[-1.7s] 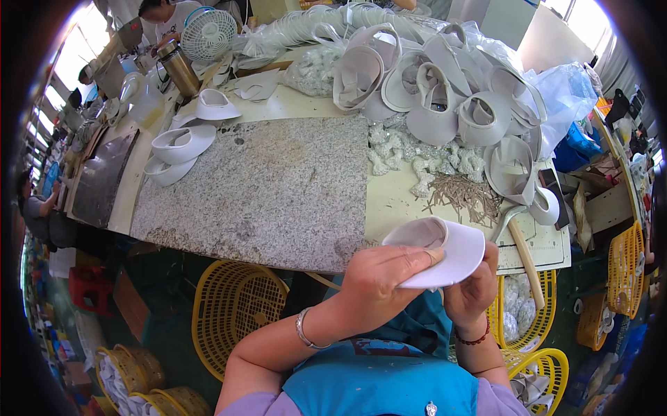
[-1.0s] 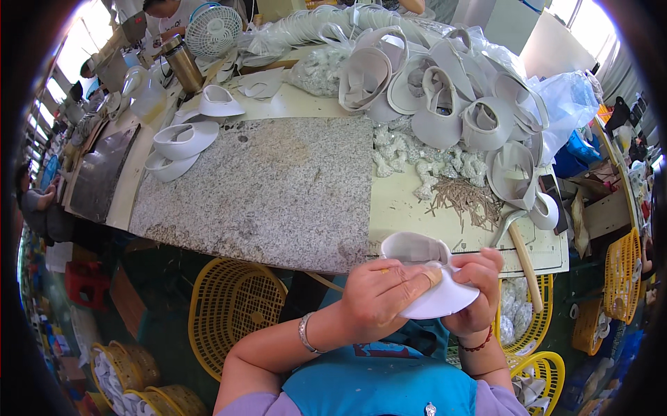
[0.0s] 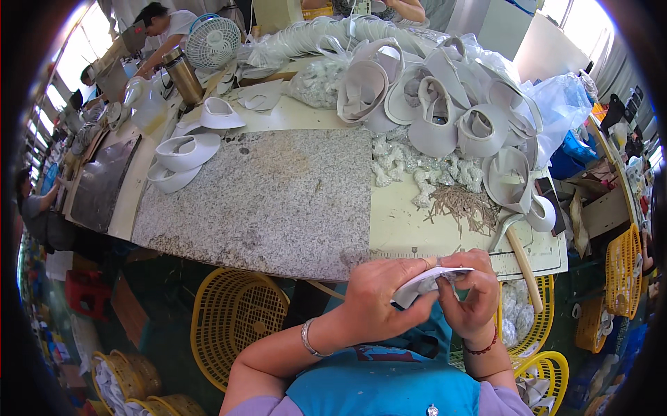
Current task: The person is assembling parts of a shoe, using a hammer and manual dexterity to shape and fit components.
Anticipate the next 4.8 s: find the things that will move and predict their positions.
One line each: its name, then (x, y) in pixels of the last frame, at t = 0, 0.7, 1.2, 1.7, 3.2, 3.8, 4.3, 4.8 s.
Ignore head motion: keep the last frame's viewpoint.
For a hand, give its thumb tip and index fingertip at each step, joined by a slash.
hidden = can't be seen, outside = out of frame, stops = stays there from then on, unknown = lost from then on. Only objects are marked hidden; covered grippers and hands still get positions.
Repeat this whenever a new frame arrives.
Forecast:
white shoe upper: (429, 283) (388, 240) (320, 226) (318, 222) (324, 224) (318, 222) (321, 219) (321, 217)
wooden-handled hammer: (520, 255) (520, 255) (520, 255) (520, 255) (520, 255) (522, 246) (527, 245) (430, 251)
left hand: (427, 283)/(433, 262) (391, 271)/(399, 252) (340, 273)/(334, 245) (341, 271)/(336, 245) (354, 274)/(344, 244) (341, 259)/(341, 240) (341, 257)/(344, 239) (343, 254)/(346, 233)
right hand: (437, 277)/(455, 277) (413, 265)/(423, 247) (355, 253)/(354, 236) (351, 245)/(355, 235) (381, 252)/(376, 239) (517, 247)/(523, 232) (520, 252)/(521, 240) (428, 259)/(428, 236)

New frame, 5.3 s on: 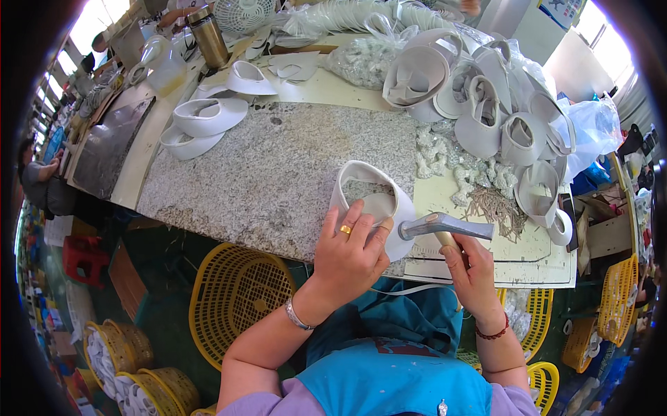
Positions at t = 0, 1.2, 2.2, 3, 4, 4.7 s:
white shoe upper: (373, 208) (360, 204) (205, 135) (217, 133) stops
wooden-handled hammer: (450, 241) (462, 231) (536, 275) (537, 268) stops
white shoe upper: (415, 78) (415, 78) (415, 78) (377, 91) (380, 185) (380, 185)
left hand: (375, 246)/(387, 223) (379, 243)/(367, 204) (255, 136)/(243, 115) (355, 87)/(369, 89) (455, 199)/(445, 185) (466, 223)/(466, 213)
right hand: (445, 249)/(445, 233) (448, 241)/(448, 219) (526, 270)/(534, 257) (525, 258)/(532, 245) (499, 239)/(503, 226) (492, 215)/(494, 215)

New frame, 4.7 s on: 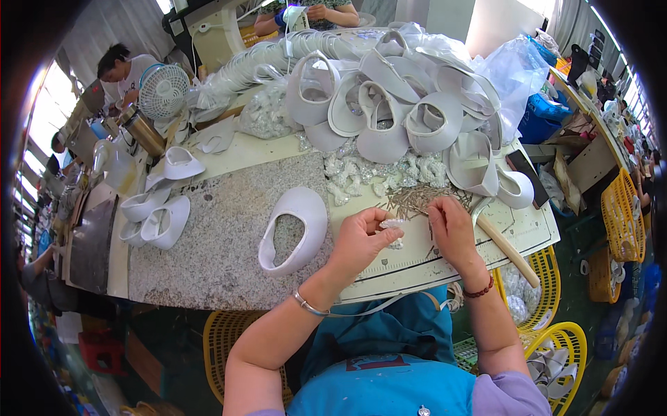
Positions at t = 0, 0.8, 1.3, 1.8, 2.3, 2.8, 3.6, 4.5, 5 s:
small white bow ornament: (393, 232) (389, 240) (390, 246) (393, 248) (395, 249) (392, 253) (393, 249) (349, 256) (367, 267)
left hand: (398, 231)/(398, 220) (381, 238)/(388, 236) (385, 244)/(392, 240) (384, 246)/(396, 249) (390, 251)/(398, 247) (390, 255)/(393, 246) (391, 252)/(397, 241) (351, 265)/(357, 254) (366, 271)/(369, 268)
right hand: (430, 209)/(432, 209) (403, 250)/(404, 247) (404, 250)/(404, 247) (403, 249)/(406, 234) (408, 250)/(400, 233) (404, 256)/(396, 236) (409, 254)/(398, 235) (350, 269)/(343, 248) (368, 270)/(360, 252)

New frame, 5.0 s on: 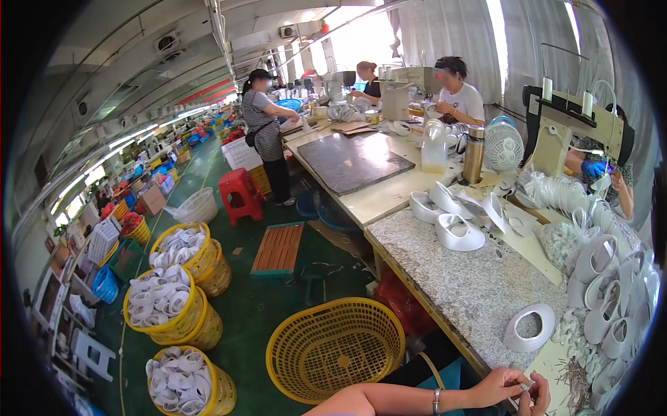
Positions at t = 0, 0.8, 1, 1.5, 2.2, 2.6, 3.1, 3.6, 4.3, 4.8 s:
white shoe upper: (529, 328) (529, 328) (529, 328) (529, 328) (529, 328) (529, 328) (532, 326) (528, 305) (515, 307) (516, 310)
small white bow ornament: (524, 387) (518, 389) (519, 388) (538, 359) (539, 354) (540, 355) (541, 354) (541, 356) stops
left hand: (521, 388)/(523, 389) (515, 389)/(516, 391) (516, 389)/(518, 389) (511, 380)/(519, 373) (501, 384)/(508, 381) (499, 384)/(505, 383) (510, 343)/(526, 326) (507, 333)/(509, 320) (495, 324)/(498, 328) (494, 330)/(496, 332)
right hand: (523, 389)/(531, 375) (514, 390)/(516, 381) (514, 388)/(517, 380) (543, 360)/(539, 356) stops

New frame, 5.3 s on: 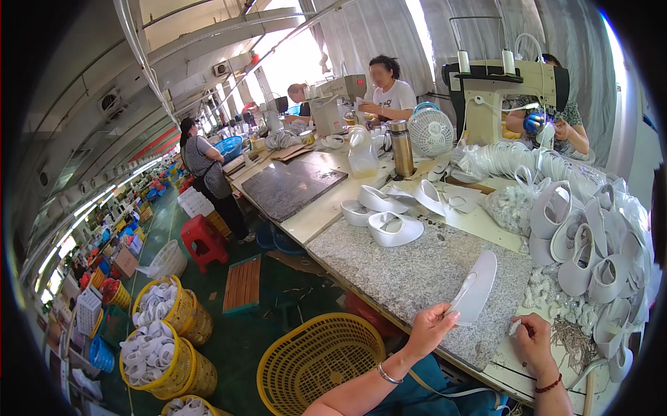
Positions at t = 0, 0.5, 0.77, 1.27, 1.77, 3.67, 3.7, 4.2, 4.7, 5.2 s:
white shoe upper: (474, 289) (477, 290) (476, 291) (476, 293) (474, 310) (518, 316) (520, 317) (514, 303) (512, 298) (528, 300)
left hand: (454, 316)/(460, 314) (457, 318)/(461, 318) (457, 319)/(462, 318) (451, 312)/(452, 311) (471, 327)/(477, 307) (504, 308)/(513, 304) (503, 306)/(513, 303) (496, 290)/(505, 290) (494, 284)/(503, 284) (521, 307)/(522, 291)
right hand: (519, 328)/(513, 324) (519, 328)/(513, 322) (519, 328)/(513, 323) (518, 328)/(513, 322) (515, 330)/(510, 324) (538, 314)/(549, 300) (538, 315)/(548, 302) (518, 332)/(519, 323) (517, 330)/(519, 319) (522, 330)/(524, 322)

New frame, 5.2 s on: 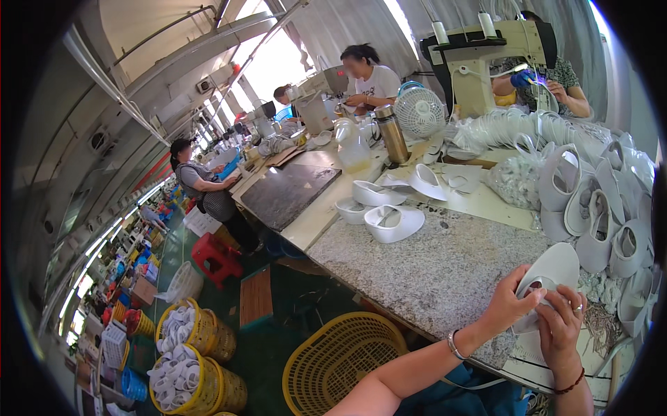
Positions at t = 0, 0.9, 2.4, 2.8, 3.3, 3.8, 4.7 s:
white shoe upper: (546, 283) (564, 277) (507, 251) (513, 258) (519, 258) (520, 261) (524, 263)
left hand: (538, 292)/(539, 273) (547, 295)/(547, 273) (493, 250)/(508, 243) (497, 254)/(514, 249) (500, 253)/(515, 249) stops

